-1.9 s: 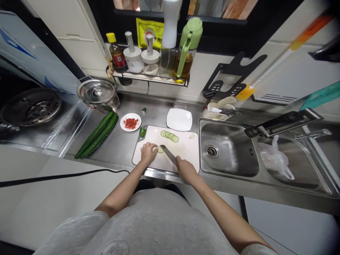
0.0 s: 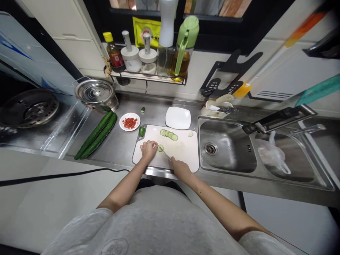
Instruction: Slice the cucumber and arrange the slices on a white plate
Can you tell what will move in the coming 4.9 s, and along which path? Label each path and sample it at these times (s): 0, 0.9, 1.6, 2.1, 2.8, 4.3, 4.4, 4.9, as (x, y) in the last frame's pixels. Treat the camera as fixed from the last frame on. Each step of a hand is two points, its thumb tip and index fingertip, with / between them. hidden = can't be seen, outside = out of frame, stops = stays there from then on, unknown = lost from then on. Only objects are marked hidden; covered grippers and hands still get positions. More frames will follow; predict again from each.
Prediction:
kitchen knife: (169, 157) (177, 163) (175, 156) (175, 155) (175, 154) (186, 159) stops
cucumber slice: (160, 148) (161, 148) (160, 148) (161, 148) (144, 147) (141, 148) stops
left hand: (157, 145)/(157, 145) (159, 147)/(158, 146) (159, 147)/(158, 144) (158, 147)/(158, 145) (142, 144)/(142, 144) (175, 137)/(177, 132) (175, 136)/(179, 133) (176, 137)/(179, 137)
right hand: (176, 165)/(173, 162) (185, 171)/(183, 167) (179, 164)/(179, 163) (179, 163)/(179, 162) (180, 161)/(179, 159) (190, 166)/(190, 165) stops

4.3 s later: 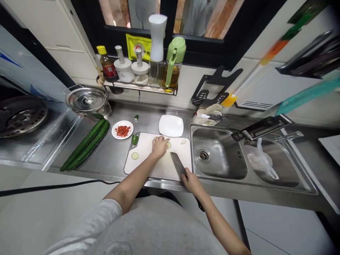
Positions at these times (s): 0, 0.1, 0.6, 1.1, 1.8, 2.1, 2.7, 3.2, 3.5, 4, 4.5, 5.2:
kitchen knife: (179, 166) (180, 167) (181, 167) (178, 166) (166, 165) (161, 163) stops
cucumber slice: hidden hidden (169, 145) (157, 153) (152, 154) stops
left hand: (167, 144)/(169, 140) (168, 144)/(171, 140) (168, 144)/(171, 144) (158, 150)/(160, 150) (152, 154)/(150, 151) (151, 156)/(151, 153) (152, 156)/(151, 150) stops
right hand: (183, 174)/(183, 173) (184, 175)/(183, 173) (185, 175)/(184, 173) (182, 173)/(181, 172) (172, 173)/(171, 172) (167, 172)/(167, 169) (166, 171)/(165, 168) (167, 171)/(166, 169) (166, 170)/(165, 168) stops

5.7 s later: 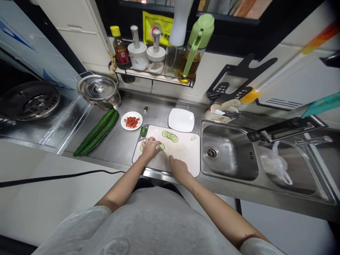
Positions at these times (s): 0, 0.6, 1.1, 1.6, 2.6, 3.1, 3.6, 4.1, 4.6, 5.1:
kitchen knife: (168, 157) (169, 156) (171, 157) (170, 155) (183, 161) (181, 159) (178, 159) (178, 159) (179, 159) (187, 158)
cucumber slice: (161, 147) (161, 146) (161, 146) (161, 146) (162, 147) (151, 146) (146, 147) (144, 147) (143, 147) (141, 147)
left hand: (161, 149)/(161, 144) (161, 149)/(161, 144) (161, 149)/(162, 144) (161, 149)/(162, 144) (160, 147)/(162, 143) (151, 145)/(152, 143) (143, 147)/(144, 145) (140, 146)/(142, 144) (144, 152)/(145, 144) (167, 141)/(167, 137)
right hand: (175, 163)/(172, 161) (177, 162)/(174, 160) (181, 166)/(176, 161) (178, 163)/(174, 159) (189, 170)/(187, 167) (187, 169)/(186, 166) (183, 168)/(182, 166) (183, 168)/(182, 165) (185, 169)/(184, 165) (191, 168)/(190, 166)

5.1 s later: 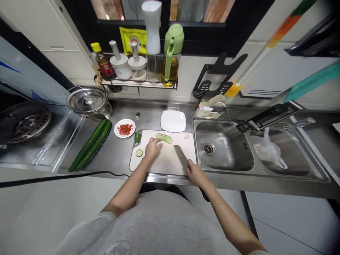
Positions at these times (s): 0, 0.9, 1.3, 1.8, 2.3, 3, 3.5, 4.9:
kitchen knife: (182, 157) (184, 158) (176, 159) (164, 159) (163, 160) (162, 158) (164, 161) (172, 164)
cucumber slice: hidden (168, 139) (157, 152) (155, 152) (155, 152) (156, 151) (156, 151) (153, 152)
left hand: (161, 144)/(161, 140) (166, 141)/(167, 141) (154, 149)/(155, 148) (152, 148)/(153, 148) (151, 148)/(153, 147) (151, 149)/(154, 148) (151, 149)/(154, 148) (152, 151)/(151, 151)
right hand: (188, 167)/(187, 164) (190, 167)/(188, 165) (181, 168)/(180, 166) (171, 166)/(169, 164) (170, 166)/(168, 164) (169, 167)/(165, 163) (173, 170)/(169, 166) (179, 173)/(177, 170)

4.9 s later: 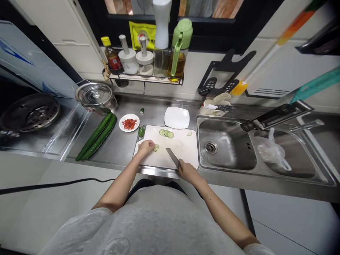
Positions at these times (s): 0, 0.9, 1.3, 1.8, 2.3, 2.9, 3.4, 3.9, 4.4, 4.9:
kitchen knife: (174, 159) (173, 158) (178, 155) (184, 156) (183, 156) (178, 155) (167, 154) stops
cucumber slice: (156, 147) (142, 147) stops
cucumber slice: hidden hidden hidden (171, 135) (170, 136) (159, 147) stops
left hand: (155, 146)/(154, 146) (139, 145)/(139, 144) (149, 139)/(149, 138) (170, 135)/(173, 132) (168, 135)/(171, 134) (160, 143)/(162, 144) (155, 143)/(156, 143) (156, 144)/(156, 143) (155, 143)/(159, 143) (155, 143)/(159, 144)
right hand: (181, 167)/(179, 165) (180, 167)/(178, 165) (183, 164)/(182, 162) (188, 165)/(187, 162) (188, 165)/(187, 162) (184, 164)/(183, 162) (173, 162)/(172, 160) (173, 162)/(170, 159) stops

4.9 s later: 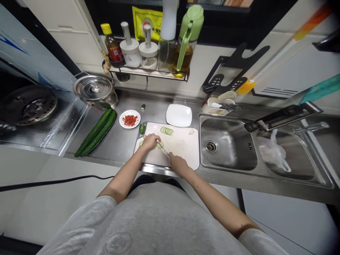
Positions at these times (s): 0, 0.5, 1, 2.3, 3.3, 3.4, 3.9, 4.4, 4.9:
kitchen knife: (167, 154) (168, 155) (171, 157) (183, 150) stops
cucumber slice: (160, 145) (160, 145) (160, 145) (161, 145) (143, 143) stops
left hand: (156, 141)/(160, 142) (156, 141)/(160, 141) (156, 142)/(159, 142) (158, 143)/(160, 141) (140, 141)/(142, 137) (140, 141)/(142, 137) (139, 142)/(141, 139) (146, 146)/(146, 140) (145, 145)/(146, 139)
right hand: (174, 162)/(170, 157) (176, 163)/(172, 159) (179, 168)/(176, 163) (186, 159)/(186, 157) stops

